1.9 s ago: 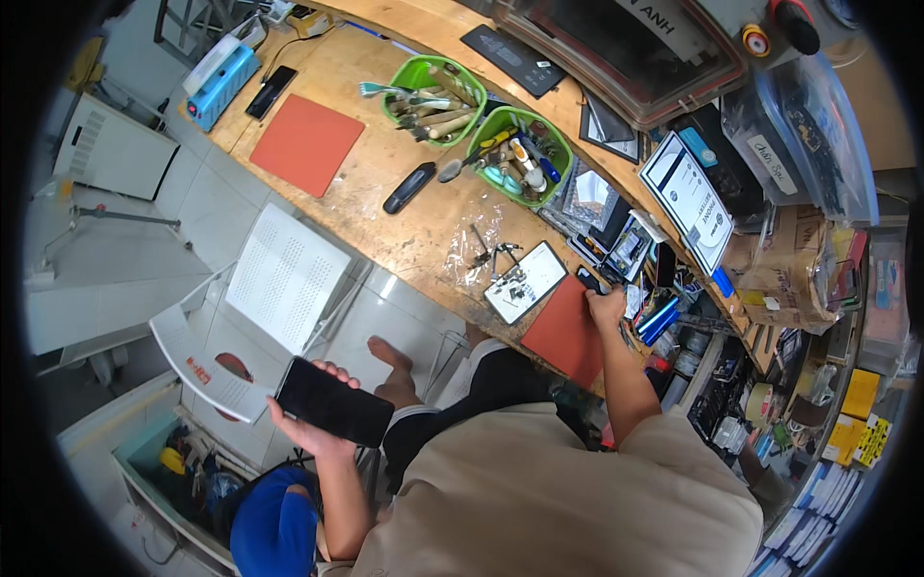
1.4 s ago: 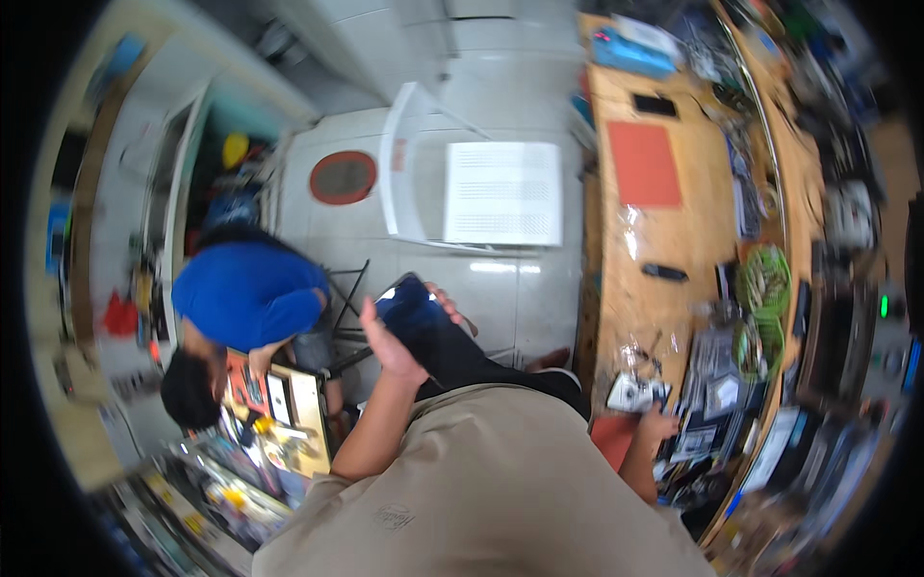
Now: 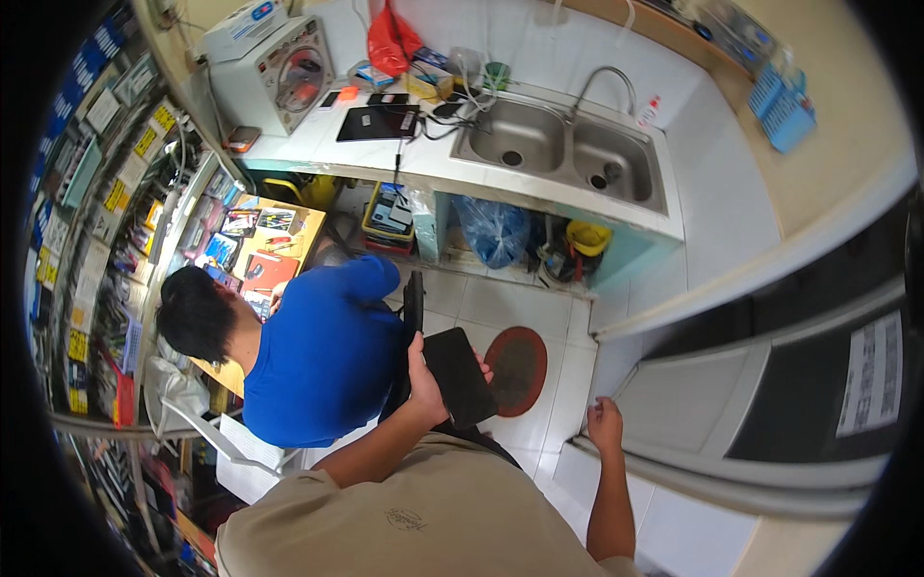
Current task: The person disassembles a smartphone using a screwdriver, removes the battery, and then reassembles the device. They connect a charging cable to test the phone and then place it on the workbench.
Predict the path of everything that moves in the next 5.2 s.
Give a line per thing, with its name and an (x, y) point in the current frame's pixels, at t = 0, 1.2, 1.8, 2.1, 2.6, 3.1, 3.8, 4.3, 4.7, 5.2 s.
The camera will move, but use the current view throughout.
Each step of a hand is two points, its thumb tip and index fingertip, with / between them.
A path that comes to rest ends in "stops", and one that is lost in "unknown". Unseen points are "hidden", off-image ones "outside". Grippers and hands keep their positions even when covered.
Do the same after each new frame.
large black smartphone: (459, 376) (370, 252) (326, 157) (325, 157) (324, 157) (326, 159) (346, 150) (386, 163) (393, 170) (398, 129)
black multi-head charging cable: hidden (429, 260) (379, 116) (379, 111) (376, 122) (377, 122) (404, 152) (414, 148) (416, 159) (439, 125)
left hand: (414, 330)/(468, 351) (342, 335)/(357, 286) (275, 201)/(299, 158) (275, 198)/(297, 154) (271, 201)/(298, 162) (276, 205)/(295, 163) (306, 194)/(334, 154) (354, 188)/(380, 169) (369, 182)/(388, 180) (421, 356)/(421, 357)
right hand: (590, 412)/(597, 404) (434, 270)/(433, 269) (387, 150)/(397, 162) (385, 146)/(398, 158) (381, 154)/(388, 173) (385, 153)/(396, 169) (420, 173)/(408, 181) (425, 188)/(403, 169) (424, 197)/(420, 185) (413, 159)/(428, 149)

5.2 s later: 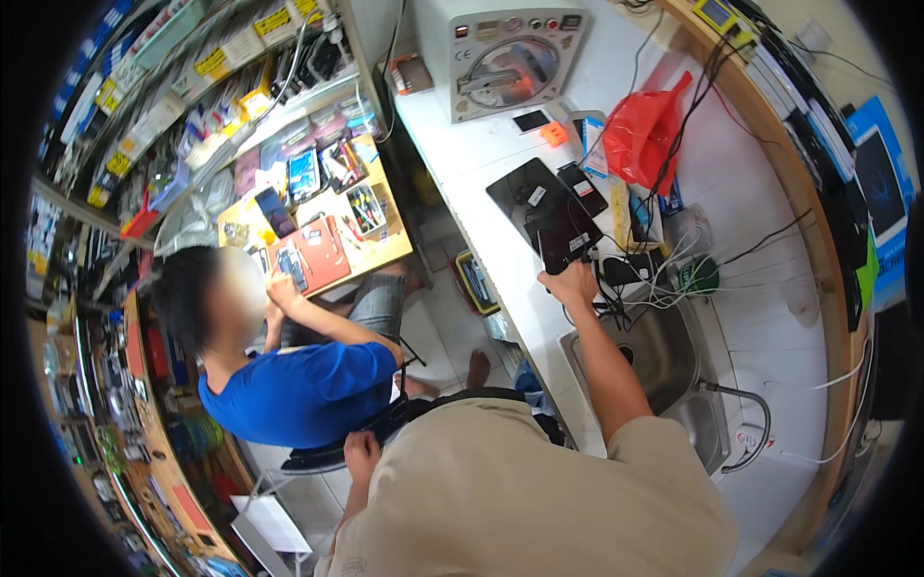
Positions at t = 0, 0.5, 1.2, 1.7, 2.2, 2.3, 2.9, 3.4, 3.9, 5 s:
black multi-head charging cable: (593, 288) (577, 301) stops
left hand: (372, 436)/(372, 434) (353, 446)/(347, 444) (310, 434)/(320, 447) stops
right hand: (542, 279)/(568, 277) (549, 284)/(574, 274) (512, 387)/(514, 382) (518, 374)/(509, 358) (522, 371)/(510, 353) (523, 370)/(512, 355) (529, 372)/(526, 364) stops

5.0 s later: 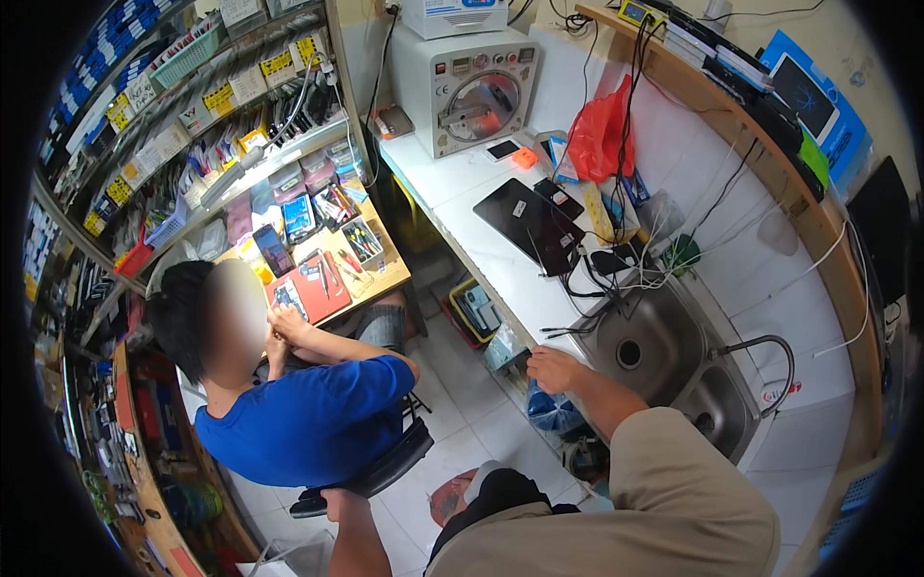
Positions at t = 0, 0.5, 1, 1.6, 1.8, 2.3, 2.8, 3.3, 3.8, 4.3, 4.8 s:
left hand: (316, 487)/(335, 496) (317, 489)/(334, 499) (318, 489)/(335, 497) (329, 489)/(344, 493) (337, 487)/(348, 505) (337, 487)/(347, 504) (336, 487)/(346, 505) (336, 487)/(346, 505) (334, 488)/(345, 504) (335, 483)/(347, 498) (342, 471)/(352, 484)
right hand: (538, 384)/(535, 377) (538, 384)/(536, 377) (538, 384)/(535, 377) (547, 380)/(541, 373) (552, 370)/(548, 366) (553, 370)/(550, 366) (553, 370)/(549, 367) (552, 371)/(550, 367) (552, 372)/(548, 368) (554, 365)/(552, 359) (556, 352)/(554, 340)

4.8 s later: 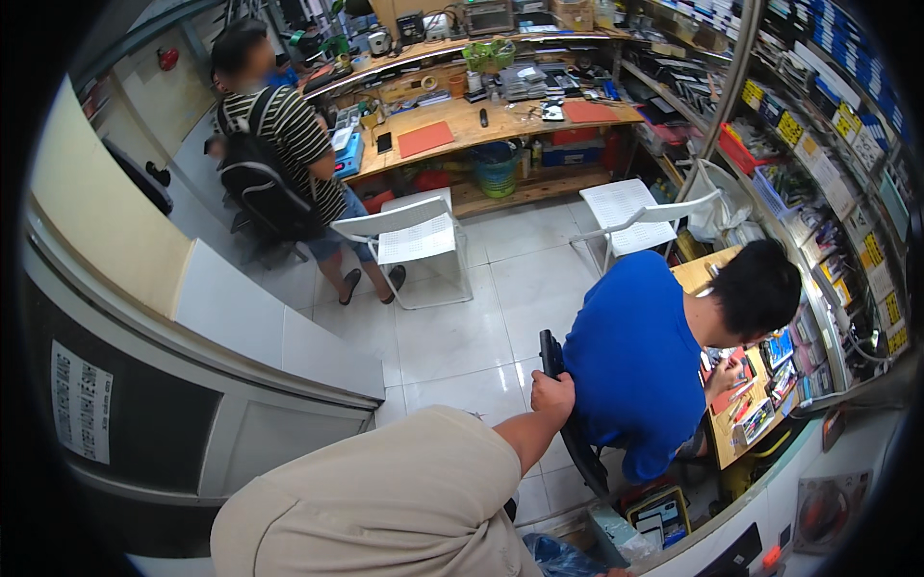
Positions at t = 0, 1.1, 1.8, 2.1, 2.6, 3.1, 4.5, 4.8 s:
left hand: (561, 376)/(542, 379) (565, 378)/(547, 381) (542, 362)/(520, 364) (539, 346)/(524, 353) (537, 336)/(522, 345) (542, 339)/(530, 349) stops
right hand: (595, 574)/(605, 573) (597, 574)/(610, 571) (584, 572)/(590, 572) (580, 564)/(586, 565) stops

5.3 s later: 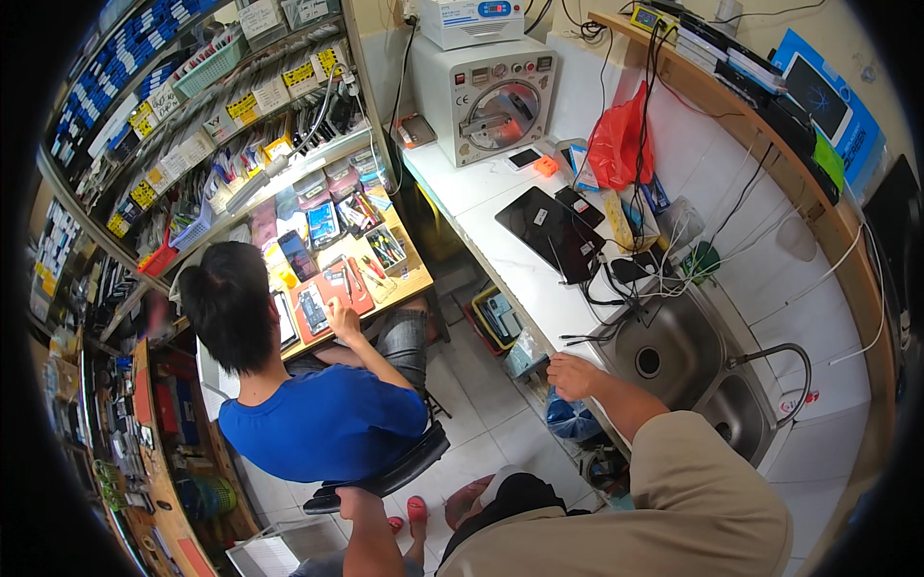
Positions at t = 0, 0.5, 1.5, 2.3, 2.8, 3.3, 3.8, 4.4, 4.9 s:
dark smartphone with shiny metal frame: hidden hidden hidden (215, 468) (215, 468) (215, 468) (354, 478) (340, 507) (370, 560)
left hand: (334, 489)/(350, 496) (334, 489)/(349, 496) (343, 488)/(357, 497) (355, 484)/(362, 500) (355, 481)/(361, 500) (355, 480)/(362, 498) (353, 476)/(358, 485) (358, 471)/(363, 475) (350, 521)/(350, 509)
right hand: (556, 391)/(556, 384) (556, 391)/(557, 385) (565, 388)/(565, 382) (573, 373)/(574, 369) (575, 369)/(575, 366) (575, 368)/(576, 365) (562, 363)/(563, 359) (313, 543)/(316, 535) (408, 541)/(410, 526)

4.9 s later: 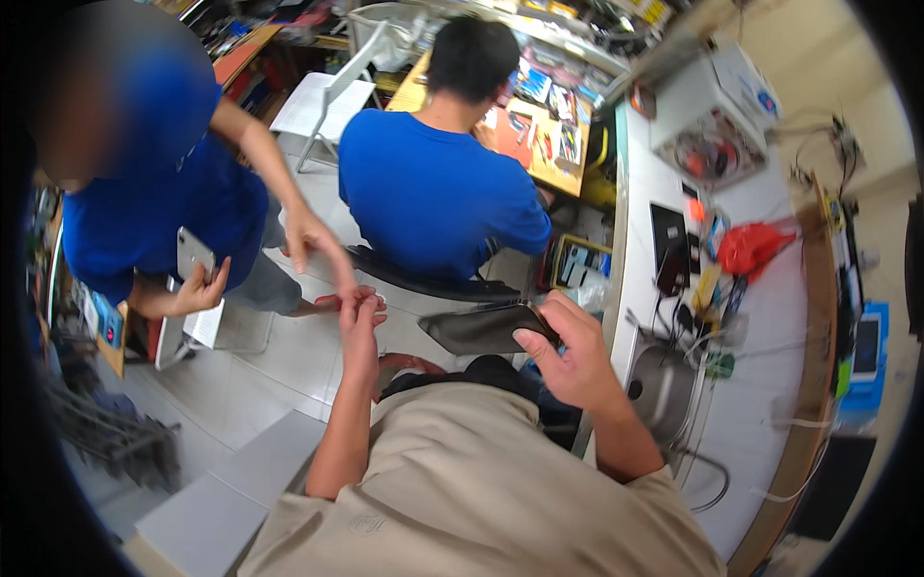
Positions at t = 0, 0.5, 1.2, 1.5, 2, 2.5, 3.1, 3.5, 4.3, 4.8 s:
dark smartphone with shiny metal frame: (488, 327) (573, 312) (568, 280) (562, 282) (550, 267) (492, 266) (379, 260) (376, 240) (350, 171) (297, 142)
left hand: (377, 294)/(378, 286) (558, 310)/(564, 293) (562, 266)/(557, 258) (555, 255)/(553, 246) (528, 208)/(534, 216) (431, 251)/(455, 252) (341, 299)/(373, 313) (328, 259)/(338, 281) (316, 178)/(327, 200) (267, 183)/(273, 202)
right hand: (514, 337)/(531, 324) (577, 320)/(592, 305) (575, 278)/(590, 263) (580, 263)/(584, 245) (578, 280)/(563, 270) (536, 265)/(520, 256) (419, 208)/(372, 198) (416, 196)/(389, 201) (393, 131)/(353, 132) (344, 109)/(294, 105)

